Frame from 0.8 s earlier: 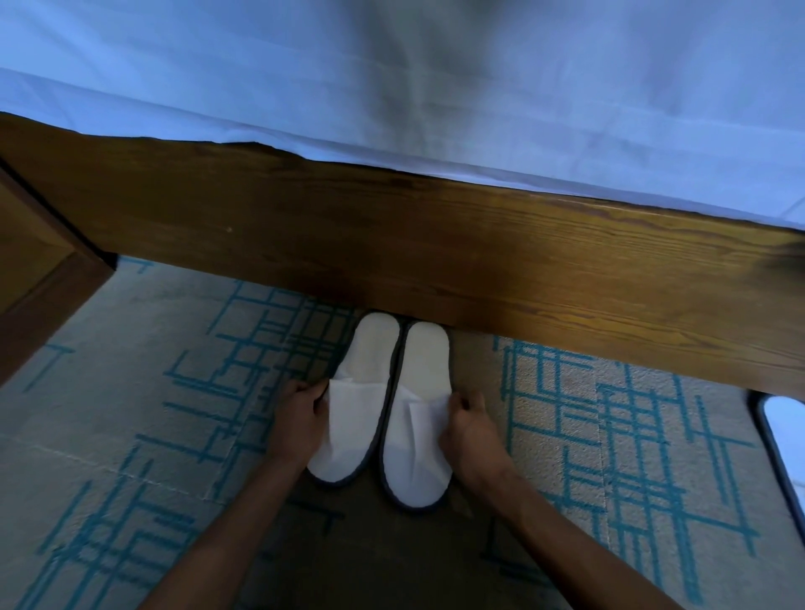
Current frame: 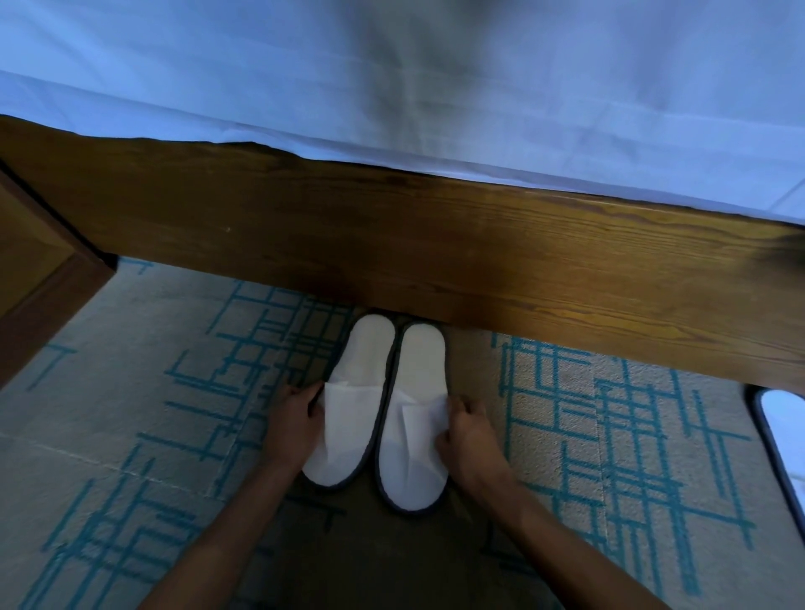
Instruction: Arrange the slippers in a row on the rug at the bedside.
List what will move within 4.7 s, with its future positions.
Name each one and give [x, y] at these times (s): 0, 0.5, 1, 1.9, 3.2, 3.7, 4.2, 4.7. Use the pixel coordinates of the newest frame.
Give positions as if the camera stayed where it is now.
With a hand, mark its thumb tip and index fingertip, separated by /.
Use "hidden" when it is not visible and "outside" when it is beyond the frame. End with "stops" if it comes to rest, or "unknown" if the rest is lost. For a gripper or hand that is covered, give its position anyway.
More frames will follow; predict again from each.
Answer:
white slipper with dark trim: [786, 450] [786, 450] [786, 450] outside outside outside outside outside
left hand: [320, 402]/[328, 382] [332, 388]/[337, 368] [607, 423]/[602, 420] outside outside outside outside [781, 524]/[774, 476]
right hand: [446, 429]/[451, 401] [490, 426]/[496, 427] outside outside outside outside outside outside

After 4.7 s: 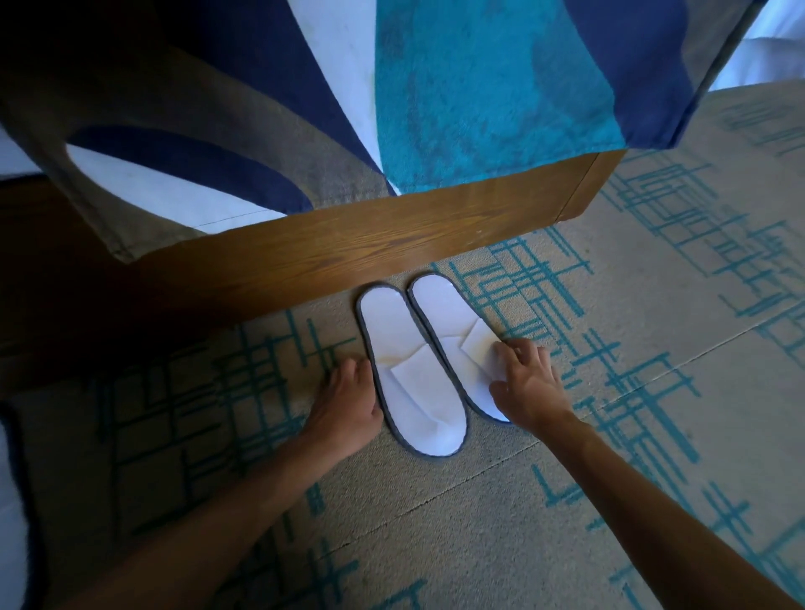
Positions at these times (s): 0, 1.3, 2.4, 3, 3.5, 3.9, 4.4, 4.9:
left hand: [378, 399]/[371, 361] [403, 433]/[407, 387] [432, 461]/[434, 415] [425, 460]/[431, 412] [403, 446]/[405, 401] [169, 512]/[187, 499] outside outside
right hand: [500, 386]/[499, 354] [504, 410]/[503, 345] [498, 426]/[492, 369] [497, 424]/[495, 371] [511, 415]/[508, 366] [410, 402]/[409, 376] outside outside

